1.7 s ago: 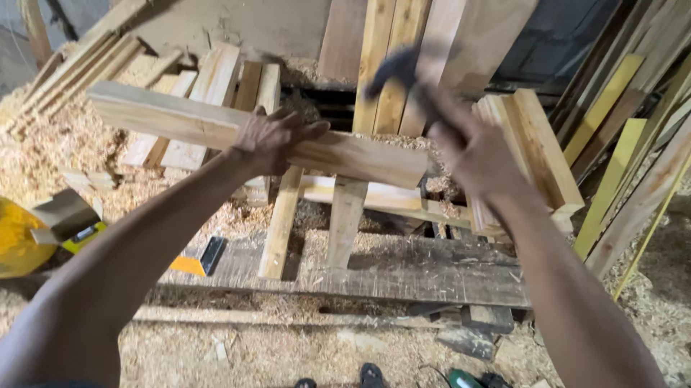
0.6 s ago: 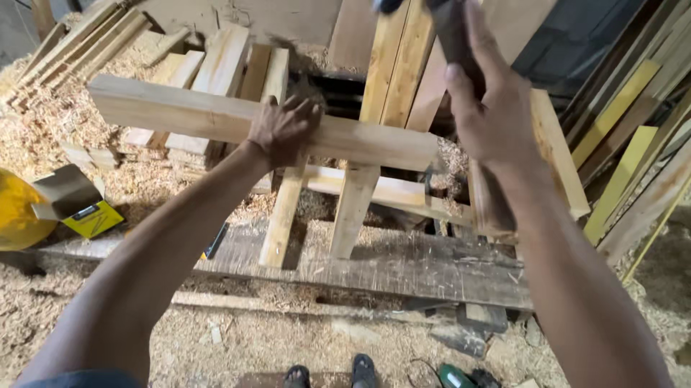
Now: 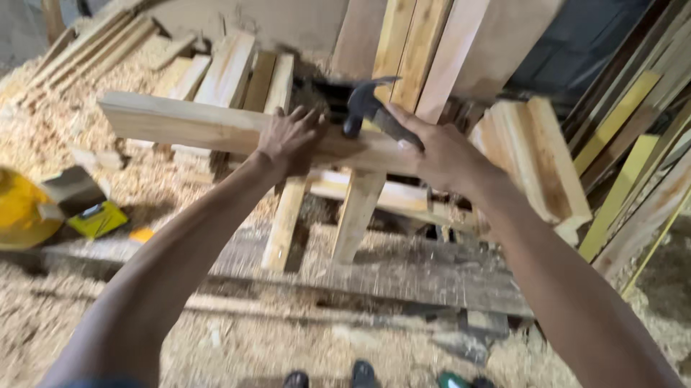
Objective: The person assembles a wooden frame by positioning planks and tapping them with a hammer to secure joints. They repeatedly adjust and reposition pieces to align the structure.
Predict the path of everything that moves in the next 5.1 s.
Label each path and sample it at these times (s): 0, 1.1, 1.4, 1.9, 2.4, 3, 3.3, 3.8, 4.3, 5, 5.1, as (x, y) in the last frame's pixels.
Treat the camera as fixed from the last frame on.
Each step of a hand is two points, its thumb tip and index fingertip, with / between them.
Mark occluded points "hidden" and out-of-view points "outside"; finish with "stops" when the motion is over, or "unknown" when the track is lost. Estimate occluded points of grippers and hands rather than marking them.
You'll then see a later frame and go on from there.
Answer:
claw hammer: (402, 131) (408, 134) (442, 98) (417, 133) (441, 110) (495, 138) (464, 179) (424, 174) (449, 161) (469, 121) (451, 144)
long wooden rail with mortise slot: (262, 134) (267, 146) (271, 144) (274, 143) (285, 139) (296, 143) (317, 153) (322, 146) (329, 146) (318, 132) (316, 132)
short wooden crosspiece: (357, 216) (362, 216) (362, 214) (366, 215) (371, 215) (368, 223) (354, 234) (347, 231) (357, 245) (375, 222) (376, 223)
left hand: (303, 160)/(325, 115) (319, 169)/(327, 118) (316, 158)/(326, 116) (317, 156)/(330, 123) (331, 155)/(339, 120) (332, 166)/(344, 137) (321, 162)/(341, 147) (322, 145)/(334, 138) (321, 142)/(340, 135) (348, 161)/(359, 128) (351, 161)/(368, 122)
right hand: (419, 133)/(411, 94) (413, 150)/(405, 112) (412, 110)/(402, 75) (425, 138)/(411, 99) (438, 132)/(438, 84) (484, 144)/(488, 140) (462, 177)/(462, 170) (424, 174)/(422, 189) (450, 167)/(444, 163) (470, 141)/(465, 104) (459, 151)/(450, 120)

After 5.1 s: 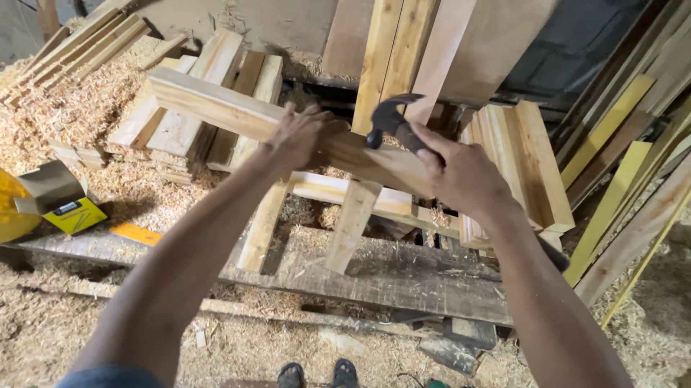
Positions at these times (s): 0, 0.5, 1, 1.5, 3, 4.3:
claw hammer: (419, 145) (432, 156) (477, 127) (490, 131) (441, 162) (475, 220)
long wooden rail with mortise slot: (292, 131) (301, 128) (307, 127) (308, 125) (326, 132) (378, 128)
short wooden crosspiece: (352, 226) (357, 227) (356, 227) (355, 227) (356, 228) (383, 226)
left hand: (327, 162)/(346, 123) (331, 164)/(347, 135) (343, 144)/(361, 129) (334, 153)/(358, 133) (340, 154)/(371, 127) (387, 161)/(408, 154)
right hand: (426, 152)/(419, 120) (443, 164)/(438, 141) (474, 150)/(484, 108) (482, 147)/(488, 107) (448, 179)/(451, 145) (462, 219)/(461, 214)

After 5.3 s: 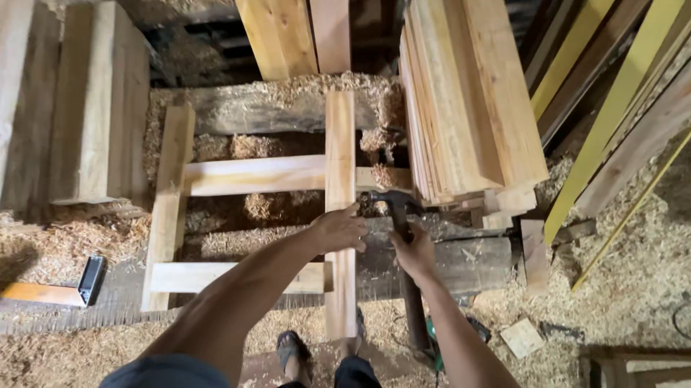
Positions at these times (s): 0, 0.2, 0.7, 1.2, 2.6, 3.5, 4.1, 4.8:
claw hammer: (405, 242) (405, 247) (391, 233) (385, 229) (378, 228) stops
long wooden rail with mortise slot: (341, 216) (342, 219) (344, 217) (348, 212) (348, 202) (351, 204) (354, 205) (347, 210)
short wooden crosspiece: (232, 277) (232, 282) (238, 284) (247, 281) (280, 270) (278, 259) stops
long pale wooden rail: (167, 207) (167, 207) (167, 207) (167, 207) (174, 201) (174, 207) (182, 205) (167, 199)
left hand: (340, 243)/(352, 252) (338, 248)/(342, 248) (336, 240)/(353, 239) (312, 292)/(304, 242) (201, 292)/(168, 282) (185, 304)/(160, 287) (190, 300)/(166, 292) (195, 272)/(159, 274)
right hand: (392, 233)/(396, 230) (393, 235)/(397, 231) (381, 223)/(394, 216) (378, 217)/(395, 207) (282, 288)/(277, 251) (276, 282)/(271, 240) (273, 284)/(268, 241) (280, 283)/(272, 242)

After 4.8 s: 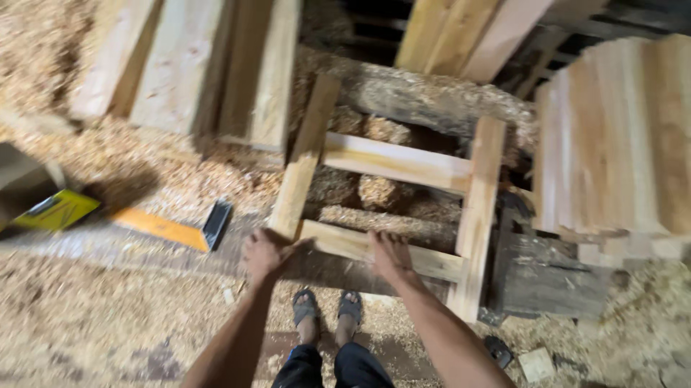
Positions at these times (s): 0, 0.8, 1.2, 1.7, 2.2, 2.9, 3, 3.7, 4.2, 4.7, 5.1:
claw hammer: (503, 239) (503, 239) (503, 239) (503, 239) (503, 239) (503, 239) (503, 239) (503, 239) (503, 239) (490, 235) (517, 237)
long wooden rail with mortise slot: (477, 218) (487, 212) (491, 244) (463, 253) (396, 259) (388, 285) (388, 285) (404, 282) (421, 272) (423, 264) (411, 280)
short wooden crosspiece: (380, 250) (381, 225) (387, 199) (368, 189) (326, 192) (334, 232) (333, 233) (334, 232) (332, 236) (333, 232) (339, 235)
long pale wooden rail: (303, 162) (325, 125) (407, 72) (533, 51) (454, 93) (476, 78) (476, 80) (470, 87) (445, 95) (438, 97) (467, 95)
left hand: (311, 241)/(262, 233) (317, 216)/(281, 186) (375, 192)/(339, 99) (406, 191)/(399, 76) (357, 177)/(336, 88) (314, 165)/(334, 78) (304, 167)/(313, 93) (244, 168)/(251, 119) (256, 200)/(243, 125) (250, 201)/(222, 140) (272, 188)/(298, 104)
right hand: (375, 270)/(374, 228) (389, 244)/(392, 217) (391, 235)/(404, 211) (350, 220)/(379, 196) (293, 217)/(338, 188) (423, 101)/(373, 93) (409, 97)/(375, 89) (437, 116)/(374, 123) (468, 209)/(468, 210) (466, 251)/(465, 256) (473, 251)/(496, 250)

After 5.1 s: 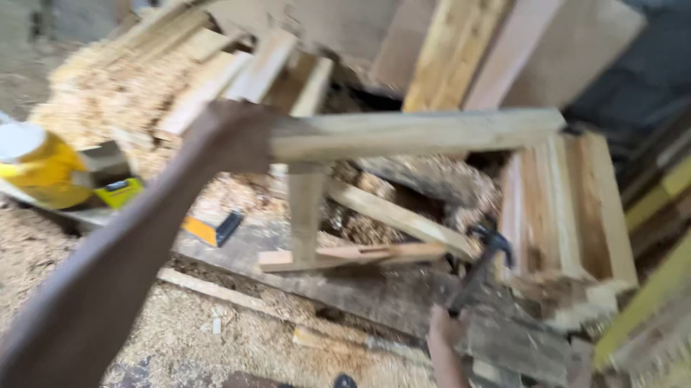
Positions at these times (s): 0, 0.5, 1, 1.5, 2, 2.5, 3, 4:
claw hammer: (473, 280) (446, 226) (387, 65) (342, 52) (330, 103) (368, 95) (361, 63) (340, 99)
long wooden rail with mortise slot: (351, 255) (332, 261) (336, 263) (334, 262) (337, 261) (340, 261) (343, 262) (344, 265)
left hand: (267, 169)/(292, 126) (270, 158)/(272, 147) (274, 154)/(272, 141) (275, 162)/(308, 134) (280, 167)/(303, 131) (276, 167)/(300, 130) (277, 168)/(288, 130) (279, 165)/(289, 138)
right hand: (440, 297)/(462, 299) (460, 212)/(454, 206) (404, 62)/outside (369, 49)/(380, 1) (373, 115)/(367, 72) (403, 107)/(396, 64) (376, 79)/(374, 20) (366, 109)/(356, 59)

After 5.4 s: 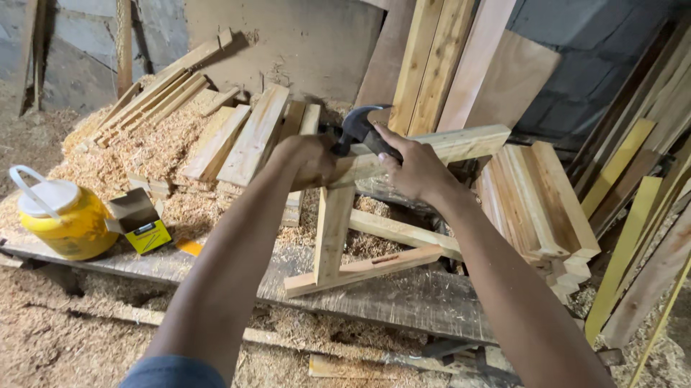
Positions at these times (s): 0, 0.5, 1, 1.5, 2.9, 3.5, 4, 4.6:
claw hammer: (382, 147) (383, 148) (383, 142) (379, 137) (374, 137) (438, 215) (416, 247) (392, 289)
long wooden rail with mortise slot: (363, 271) (360, 271) (359, 269) (360, 270) (364, 267) (366, 265) (366, 263) (366, 257)
short wooden crosspiece: (333, 235) (332, 235) (332, 234) (330, 232) (333, 232) (330, 233) (323, 227) (321, 219)
long pale wooden rail: (399, 156) (400, 156) (398, 155) (391, 151) (389, 155) (376, 139) (358, 136) (352, 130)
left hand: (333, 176)/(330, 156) (326, 178)/(338, 161) (323, 181)/(337, 155) (317, 182)/(307, 162) (317, 183)/(310, 161) (349, 196)/(356, 133) (324, 166)/(337, 119) (323, 157)/(335, 111)
right hand: (382, 158)/(376, 120) (382, 158)/(379, 121) (385, 156)/(382, 120) (384, 151)/(379, 120) (377, 148)/(373, 118) (424, 186)/(432, 191) (408, 224)/(419, 224) (397, 266)/(408, 270)

